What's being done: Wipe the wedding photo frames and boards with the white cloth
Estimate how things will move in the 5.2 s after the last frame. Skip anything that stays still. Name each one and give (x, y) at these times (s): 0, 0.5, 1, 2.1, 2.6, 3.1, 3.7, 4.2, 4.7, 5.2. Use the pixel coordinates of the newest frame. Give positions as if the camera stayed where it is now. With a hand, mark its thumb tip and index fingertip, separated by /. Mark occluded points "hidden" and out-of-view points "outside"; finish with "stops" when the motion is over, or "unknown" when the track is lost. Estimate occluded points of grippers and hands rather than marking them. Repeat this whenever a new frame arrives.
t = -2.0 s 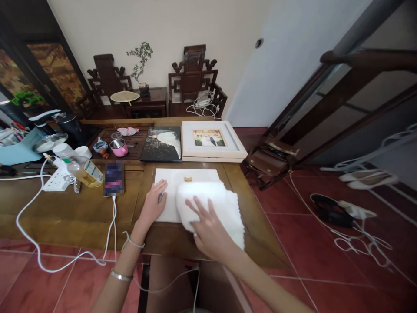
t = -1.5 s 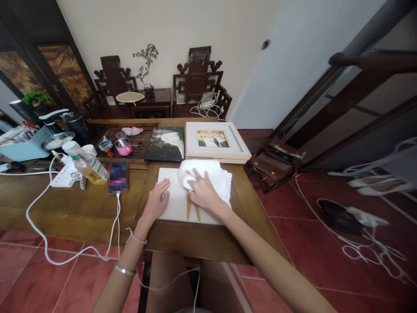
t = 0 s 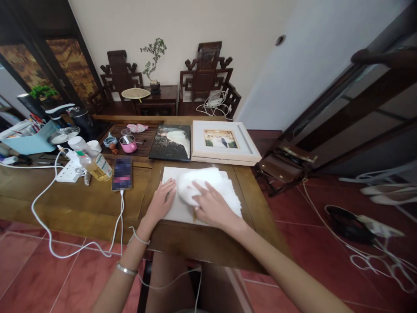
white cloth: (207, 191) (193, 173) (237, 220) (231, 207) (218, 216) (210, 178) (212, 187) (207, 214) (195, 183) (205, 190)
left hand: (176, 191)/(180, 183) (173, 191)/(180, 184) (173, 192)/(179, 184) (173, 192)/(179, 184) (173, 192)/(178, 184) (173, 192)/(179, 184) (173, 192)/(179, 184) (172, 192)/(179, 184) (165, 184)/(171, 173) (174, 191)/(181, 184)
right hand: (198, 206)/(190, 202) (184, 177)/(180, 177) (234, 243)/(226, 246) (220, 207)/(216, 213) (213, 242)/(204, 242) (200, 187)/(195, 184) (207, 206)/(199, 203) (196, 237)/(190, 234) (176, 201)/(174, 195) (195, 205)/(190, 203)

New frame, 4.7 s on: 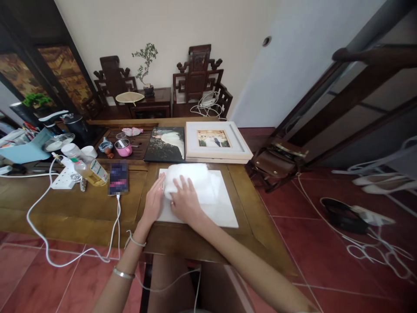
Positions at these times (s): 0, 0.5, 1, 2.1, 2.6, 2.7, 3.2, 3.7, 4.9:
white cloth: (191, 183) (200, 190) (189, 174) (220, 177) (229, 207) (225, 191) (211, 220) (208, 184) (202, 214)
left hand: (160, 186)/(167, 175) (171, 192)/(177, 185) (169, 193)/(175, 186) (169, 192)/(175, 186) (169, 193)/(175, 186) (169, 192)/(174, 186) (170, 193)/(174, 183) (170, 193)/(175, 185) (167, 189)/(171, 180)
right hand: (173, 203)/(171, 197) (191, 206)/(186, 204) (181, 175)/(179, 179) (211, 185)/(208, 189) (228, 223)/(223, 224) (216, 196)/(212, 199) (206, 247)/(197, 247) (196, 198)/(192, 198) (194, 237)/(188, 238)

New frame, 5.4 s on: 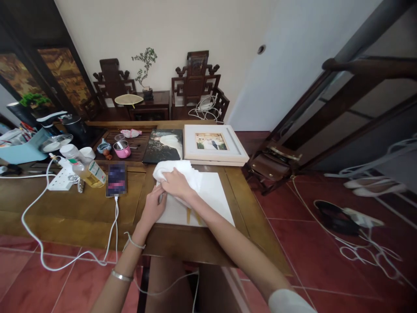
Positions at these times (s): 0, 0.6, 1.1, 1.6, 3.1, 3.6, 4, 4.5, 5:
white cloth: (177, 176) (230, 213) (215, 177) (240, 229) (187, 203) (238, 200) (235, 197) (207, 229) (224, 210)
white wedding photo board with gold stand: (192, 198) (192, 198) (192, 198) (192, 198) (192, 198) (192, 198) (193, 201) (179, 237) (198, 218)
left hand: (166, 193)/(173, 187) (166, 194)/(172, 187) (166, 194)/(172, 187) (166, 195)/(173, 187) (153, 188)/(155, 177) (156, 189)/(158, 186) (159, 197)/(156, 185) (155, 257)/(135, 210) (173, 252)/(169, 224)
right hand: (164, 179)/(164, 179) (227, 229)/(221, 232) (207, 184)/(204, 187) (238, 251)/(228, 253) (182, 229)/(177, 230) (226, 211)/(219, 212) (222, 210)/(215, 208) (204, 262)/(194, 241) unknown

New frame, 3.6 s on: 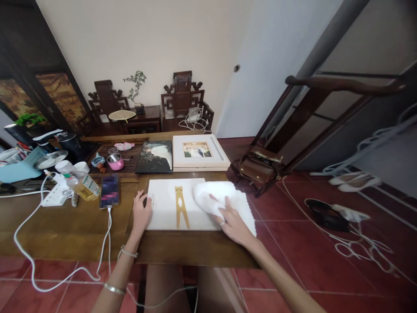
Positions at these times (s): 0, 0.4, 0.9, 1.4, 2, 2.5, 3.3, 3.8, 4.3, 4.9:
white cloth: (225, 203) (222, 201) (195, 232) (210, 213) (222, 197) (214, 216) stops
white wedding photo board with gold stand: (180, 203) (182, 206) (165, 238) (186, 221) (156, 222) (150, 215) (147, 203) (146, 176) (154, 165) (155, 164)
dark wedding photo board: (155, 156) (155, 156) (155, 156) (155, 156) (155, 156) (155, 156) (155, 158) (150, 147) (150, 146) (151, 151)
left hand: (150, 198)/(151, 195) (151, 204)/(149, 194) (141, 253)/(126, 217) (163, 256)/(161, 231) (147, 253)/(138, 238) (146, 240)/(134, 228) (144, 221)/(138, 214) (144, 190)/(141, 188) (156, 175)/(157, 178) (151, 161)/(153, 161)
right hand: (214, 215)/(209, 216) (211, 214)/(204, 212) (190, 262)/(181, 242) unknown

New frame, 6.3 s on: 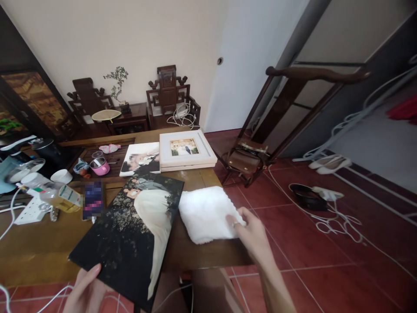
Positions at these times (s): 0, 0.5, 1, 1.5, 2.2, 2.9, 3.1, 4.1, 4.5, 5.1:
white cloth: (208, 214) (210, 216) (208, 212) (209, 206) (233, 220) (230, 181) (206, 199) (201, 222) (192, 179) (207, 213)
dark wedding photo board: (134, 230) (133, 237) (134, 233) (138, 230) (157, 227) (172, 208) stops
left hand: (99, 265)/(96, 247) (105, 268)/(102, 247) (103, 257)/(104, 242) (114, 257)/(108, 241) (125, 239)/(128, 224) (143, 208)/(137, 205) (143, 207)/(134, 204) (149, 211)/(148, 196) stops
right hand: (228, 215)/(236, 218) (224, 212)/(235, 184) (224, 208)/(226, 187) (203, 224)/(196, 220) (242, 206)/(247, 208) (243, 202)/(235, 207) (218, 219)/(201, 221) (216, 250)/(197, 253) (197, 194)/(182, 188) (221, 240)/(200, 238)

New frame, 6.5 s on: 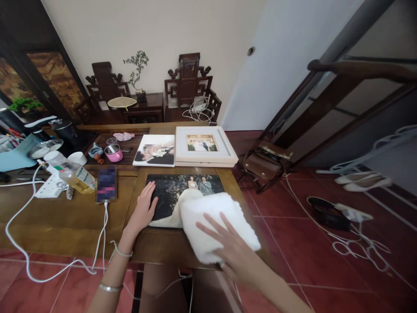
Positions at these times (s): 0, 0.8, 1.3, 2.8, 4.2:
white cloth: (218, 224) (218, 210) (211, 180) (209, 209) (199, 222)
right hand: (228, 256)/(209, 253) (224, 239)/(203, 232) (212, 196)/(197, 190) (213, 235)/(193, 229) (204, 252)/(186, 248)

